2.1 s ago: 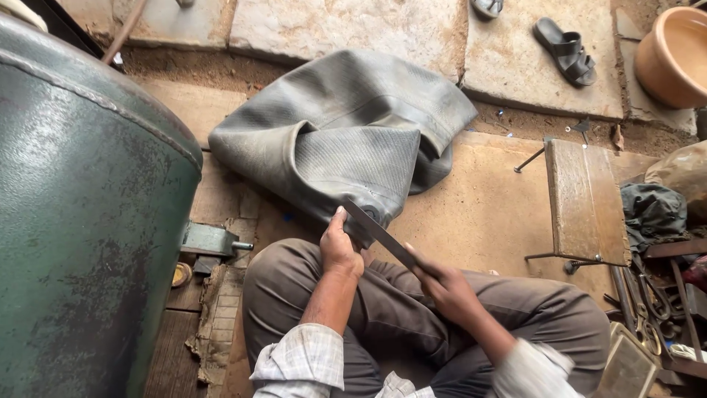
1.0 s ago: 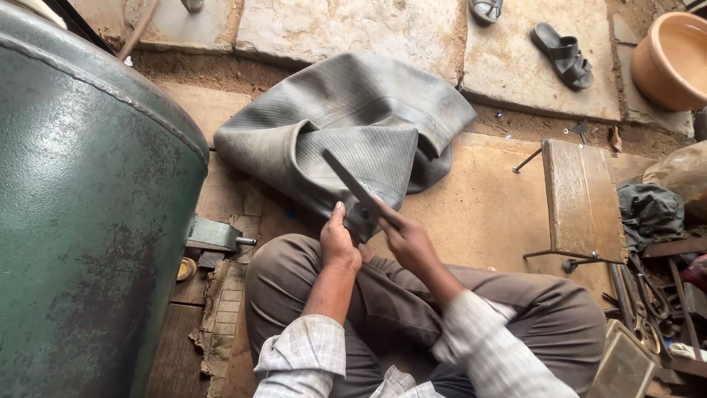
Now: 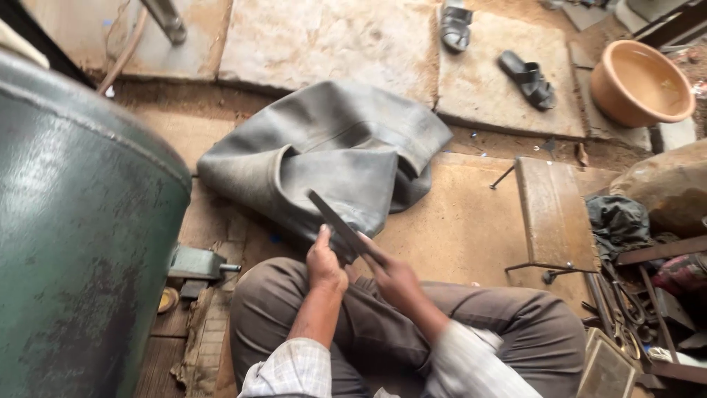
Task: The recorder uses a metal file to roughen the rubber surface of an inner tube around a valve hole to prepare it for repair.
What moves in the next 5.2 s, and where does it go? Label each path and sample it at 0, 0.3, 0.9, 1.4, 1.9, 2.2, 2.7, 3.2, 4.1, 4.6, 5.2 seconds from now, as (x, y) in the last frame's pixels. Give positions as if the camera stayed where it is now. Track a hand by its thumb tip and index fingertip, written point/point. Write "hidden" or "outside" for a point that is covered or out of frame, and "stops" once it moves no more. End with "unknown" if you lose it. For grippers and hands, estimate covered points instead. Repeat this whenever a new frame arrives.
flat metal file: (345, 230) (359, 229) (350, 221) (334, 203) (348, 223) (361, 230) (342, 203) (340, 224) (353, 220) (334, 206) (335, 212)
right hand: (363, 251)/(358, 226) (385, 261)/(379, 242) (374, 249)/(366, 226) (360, 235)/(354, 215) (371, 251)/(366, 228) (386, 259)/(378, 238) (361, 232)/(357, 210) (362, 249)/(356, 227) (378, 248)/(371, 226) (356, 234)/(354, 215) (358, 240)/(352, 220)

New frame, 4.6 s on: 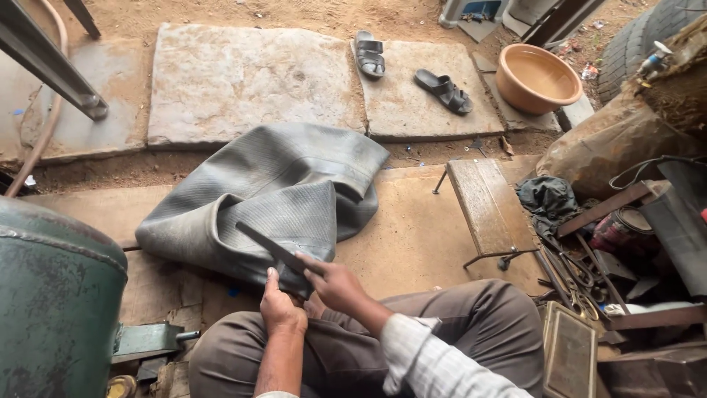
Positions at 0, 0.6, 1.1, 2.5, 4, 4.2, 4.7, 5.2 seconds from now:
flat metal file: (277, 250) (282, 254) (313, 280) (273, 256) (306, 260) (323, 294) (320, 274) (306, 246)
right hand: (306, 272)/(299, 254) (311, 277)/(302, 258) (340, 301)/(331, 283) (305, 279)/(296, 259) (335, 284)/(327, 264) (355, 321)/(345, 300) (345, 296)/(338, 275) (328, 271)/(323, 250)

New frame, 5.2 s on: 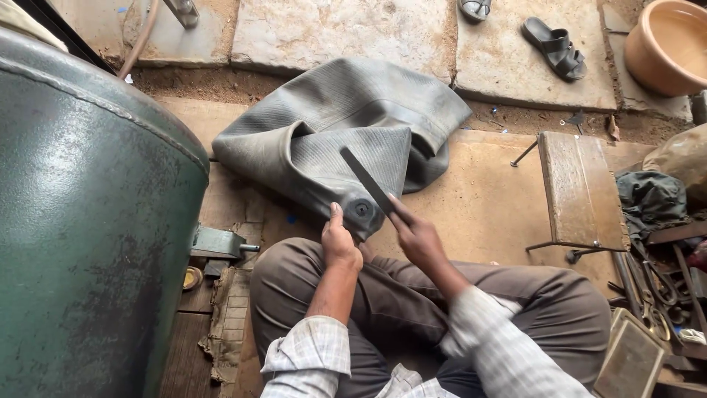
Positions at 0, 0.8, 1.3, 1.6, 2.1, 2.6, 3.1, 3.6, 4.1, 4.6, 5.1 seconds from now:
gray rubber inner tube: (341, 139) (340, 137) (344, 137) (343, 136) (341, 136) (364, 120) (359, 118) (363, 127) (351, 136) (348, 134) (346, 132)
flat metal file: (373, 189) (395, 239) (380, 204) (371, 217) (404, 217) (395, 234) (407, 212) (442, 211) (403, 238) (382, 228) (387, 217)
left hand: (331, 202)/(348, 200) (333, 201)/(348, 201) (337, 201)/(348, 202) (333, 200)/(352, 201) (329, 202)/(344, 202) (370, 141)/(371, 148) (381, 141)/(370, 162) (353, 165)/(359, 166) (334, 191)/(345, 194) (334, 189)/(346, 195) (336, 192)/(350, 198)
right hand: (391, 218)/(389, 196) (414, 262)/(409, 240) (402, 234)/(399, 218) (390, 243)/(388, 222) (418, 246)/(413, 246) (415, 247)/(413, 244) (402, 239)/(399, 247) (414, 239)/(408, 244) (394, 251)/(394, 251) (396, 256)/(401, 258) (398, 258)/(399, 264)

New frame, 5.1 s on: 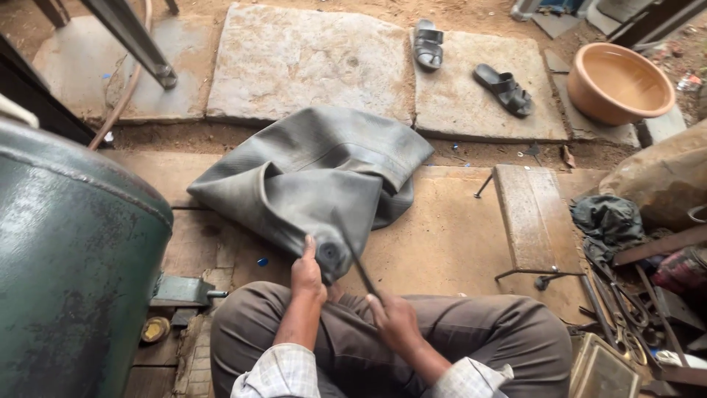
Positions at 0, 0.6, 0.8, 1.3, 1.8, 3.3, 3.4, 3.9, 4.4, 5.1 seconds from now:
flat metal file: (357, 259) (395, 243) (360, 267) (377, 264) (383, 260) (365, 277) stops
left hand: (306, 238)/(323, 243) (305, 235)/(322, 245) (304, 237)/(323, 241) (308, 237)/(324, 243) (312, 234)/(329, 244) (324, 247)/(334, 248) (324, 248)/(333, 249) (330, 248)/(332, 256) (338, 264)/(327, 265) (338, 271)/(300, 216)
right hand: (369, 299)/(372, 305) (384, 295)/(382, 306) (377, 301)/(377, 315) (373, 304)/(371, 323) (376, 307)/(367, 317) (364, 319)/(371, 312) (363, 319)/(372, 314) (361, 317)/(369, 307) stops

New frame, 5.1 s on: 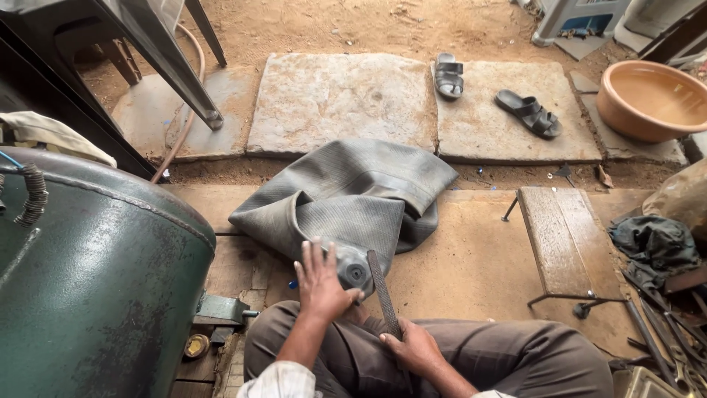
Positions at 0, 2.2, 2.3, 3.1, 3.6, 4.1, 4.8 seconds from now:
flat metal file: (384, 298) hidden (401, 289) stops
left hand: (360, 290)/(323, 238) (354, 272)/(355, 269) (356, 276)/(356, 272) (360, 276)/(357, 260) (362, 280)/(362, 261) (376, 285)/(365, 273) (375, 281)/(362, 274)

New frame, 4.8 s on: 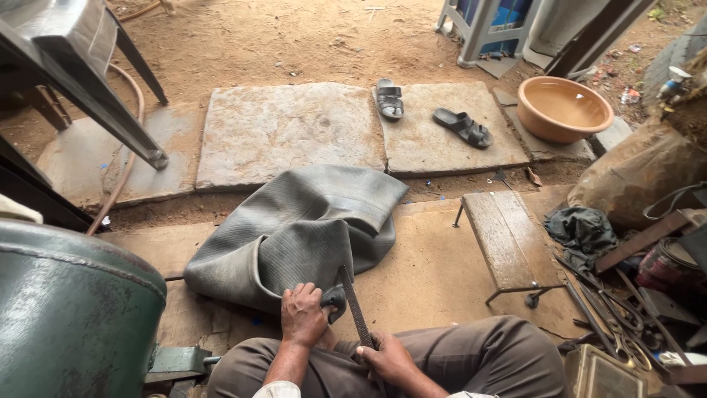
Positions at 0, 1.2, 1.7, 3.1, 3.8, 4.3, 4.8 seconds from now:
flat metal file: (357, 313) (358, 317) (354, 308) (361, 289) stops
left hand: (336, 307)/(321, 303) (331, 303)/(317, 297) (337, 304)/(320, 278) (338, 298)/(319, 292) (335, 299)/(315, 296) (337, 300)/(315, 283) (337, 299)/(315, 277)
right hand: (360, 347)/(362, 347) (355, 342)/(359, 345) (361, 339)/(363, 342) (379, 310)/(384, 307) (374, 312)/(384, 298) stops

